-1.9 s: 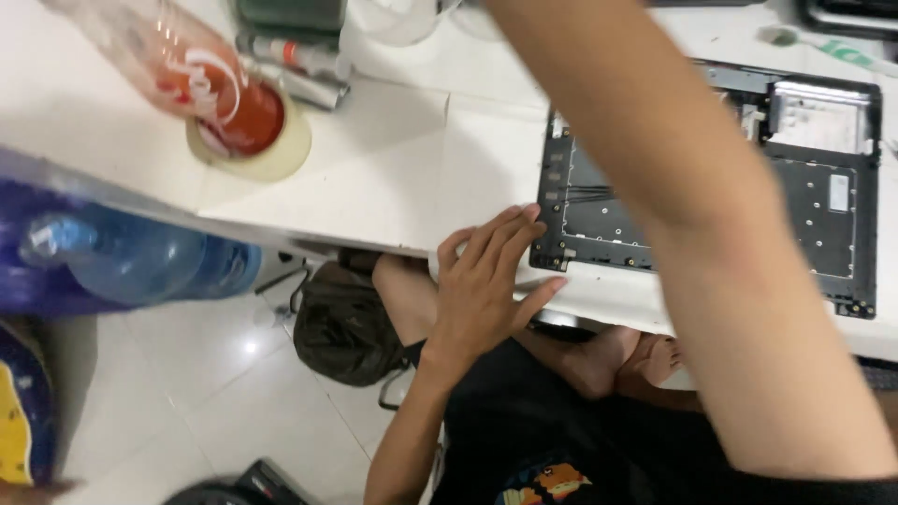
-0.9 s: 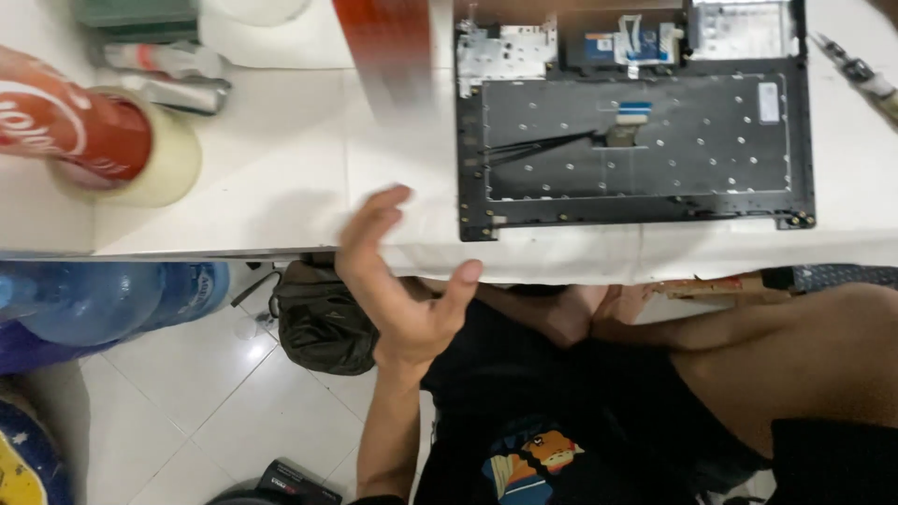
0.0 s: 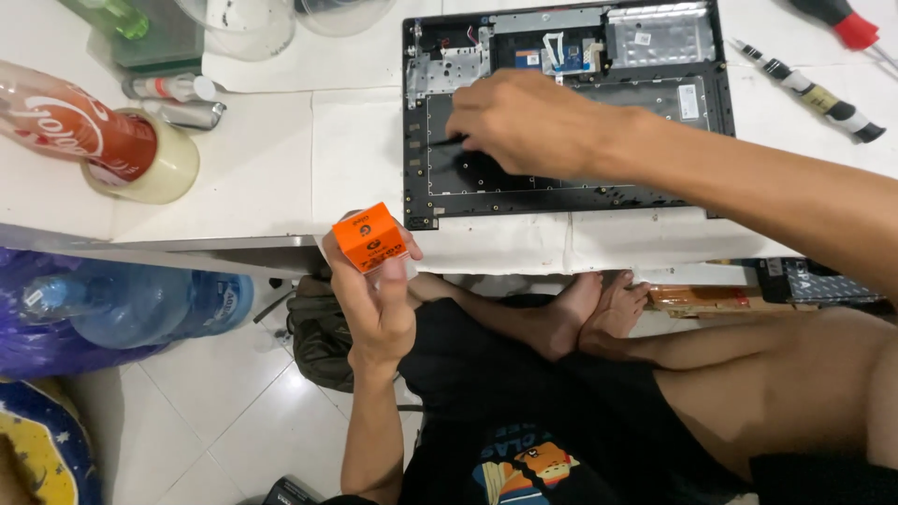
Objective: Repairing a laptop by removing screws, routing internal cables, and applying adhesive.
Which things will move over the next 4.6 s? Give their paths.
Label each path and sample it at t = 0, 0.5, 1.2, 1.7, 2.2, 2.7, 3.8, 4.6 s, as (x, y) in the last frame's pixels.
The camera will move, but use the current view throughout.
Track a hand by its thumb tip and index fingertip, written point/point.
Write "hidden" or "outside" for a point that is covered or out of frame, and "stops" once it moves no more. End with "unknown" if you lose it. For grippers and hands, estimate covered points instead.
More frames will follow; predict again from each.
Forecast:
orange and white glue box: (373, 243) (455, 248) (531, 306) (545, 299) (503, 295) (501, 302) (516, 342) (527, 346)
black tweezers: (452, 140) (786, 41) (755, 113) stops
left hand: (394, 252)/(381, 234) (461, 269)/(454, 224) (568, 326)/(541, 255) (566, 326)/(544, 259) (542, 321)/(490, 259) (530, 326)/(490, 266) (516, 343)/(511, 306) (520, 342)/(518, 322)
right hand: (476, 133)/(472, 135) (799, 51)/(805, 40) (587, 303)/(527, 277) unknown

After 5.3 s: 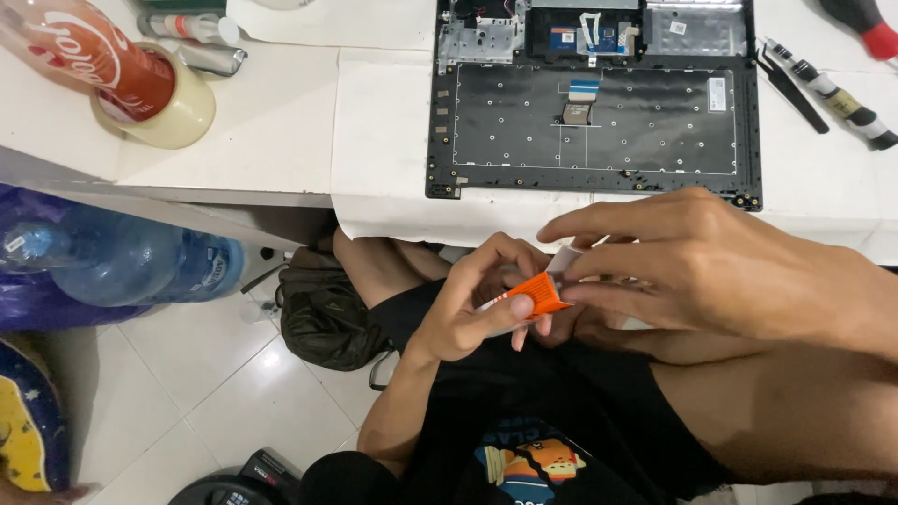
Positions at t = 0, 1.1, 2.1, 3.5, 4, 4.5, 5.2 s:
orange and white glue box: (530, 297) (532, 295) (510, 287) (448, 222) (286, 43) (289, 50) (289, 50)
small white glue bottle: hidden hidden hidden (545, 188) (546, 185) (538, 203) (559, 224)
translucent pointed glue cap: hidden hidden hidden (604, 140) (598, 143) (586, 161) hidden
left hand: (530, 301)/(527, 285) (547, 299)/(516, 270) (527, 313)/(502, 269) (463, 260)/(419, 202) (328, 63)/(259, 16) (355, 137)/(298, 122) (568, 233)/(567, 206)
right hand: (580, 302)/(567, 265) (575, 298)/(574, 278) (555, 270)/(548, 249) (641, 117)/(633, 110) (639, 118)/(636, 115) (620, 137)/(618, 139) (639, 206)/(592, 198)

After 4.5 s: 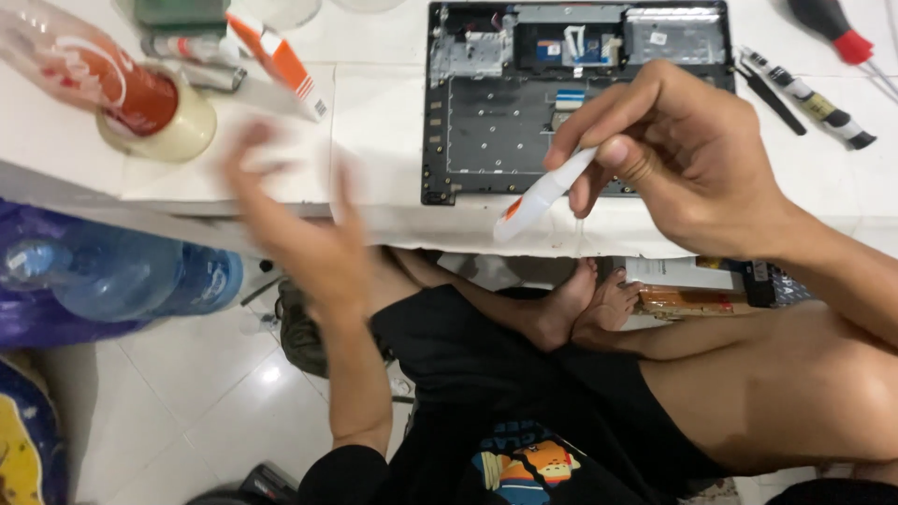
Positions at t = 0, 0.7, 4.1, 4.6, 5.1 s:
small white glue bottle: (525, 212) (549, 231) (558, 301) (541, 280) (436, 192)
translucent pointed glue cap: (568, 171) hidden hidden hidden (771, 158)
left hand: (349, 153)/(294, 140) (558, 240)/(556, 214) (548, 316)/(594, 321) (537, 295)/(581, 294) (452, 212)/(470, 190)
right hand: (599, 148)/(597, 150) (624, 213)/(579, 206) unknown

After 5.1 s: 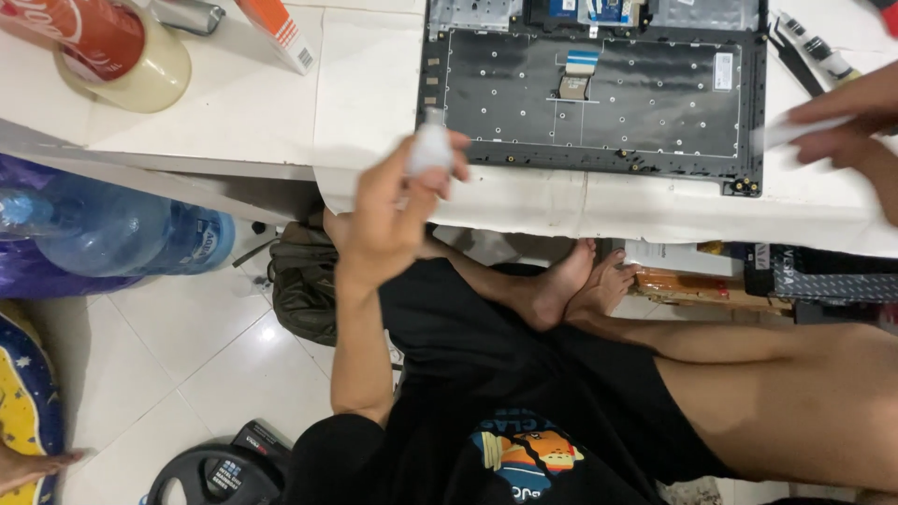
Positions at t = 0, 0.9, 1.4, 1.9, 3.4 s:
small white glue bottle: (429, 151) (514, 202) (511, 212) (507, 224) (502, 232)
translucent pointed glue cap: (797, 132) (555, 177) (547, 195) hidden hidden
left hand: (445, 175)/(467, 151) (517, 218)/(529, 191) (516, 224)/(527, 208) (512, 227)/(525, 221) (509, 235)/(520, 221)
right hand: (780, 161)/(756, 127) (586, 172)/(577, 169) (593, 187)/(558, 173) (549, 217)/(573, 198) (530, 239)/(571, 217)

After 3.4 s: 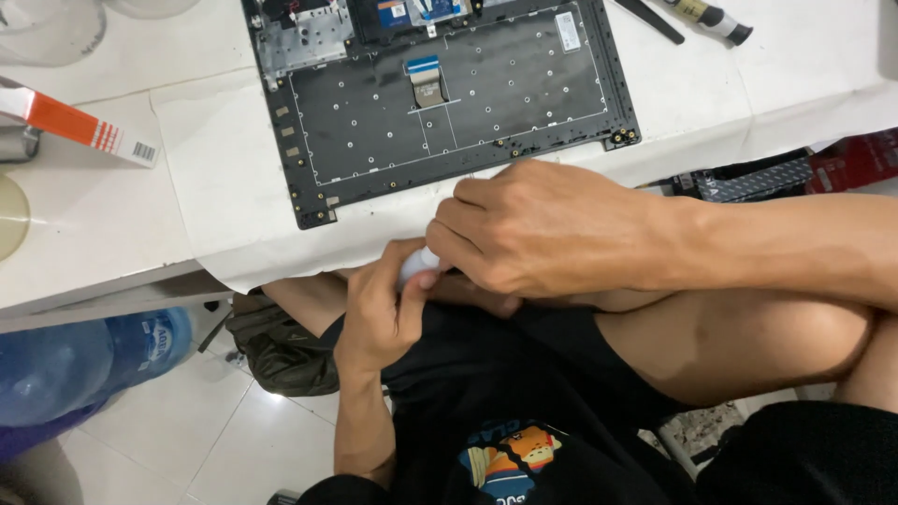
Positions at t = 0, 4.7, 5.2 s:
small white glue bottle: (418, 265) outside outside
left hand: (424, 267)/(433, 246) (826, 25)/outside (820, 53)/outside

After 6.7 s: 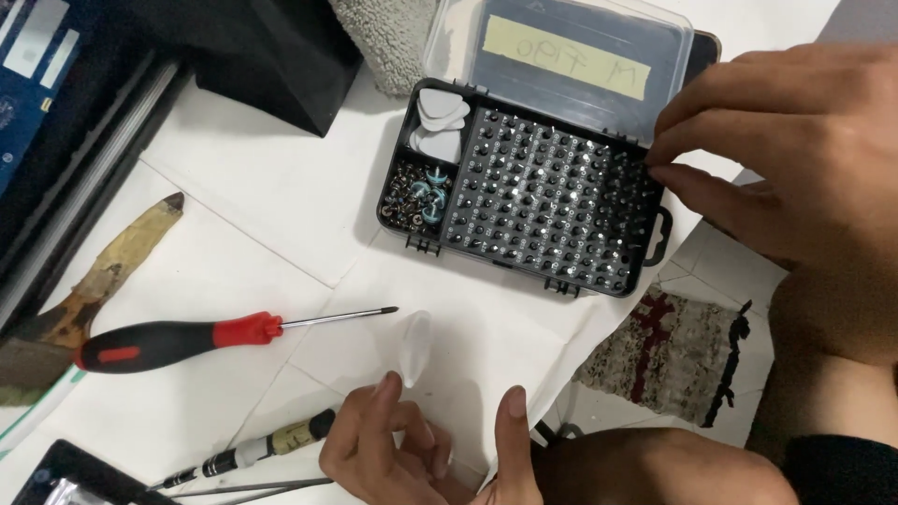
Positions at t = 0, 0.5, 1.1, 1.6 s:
right hand: (633, 177)/(654, 159) (632, 158)/(656, 155) (713, 164)/(679, 136) (796, 157)/(737, 143)

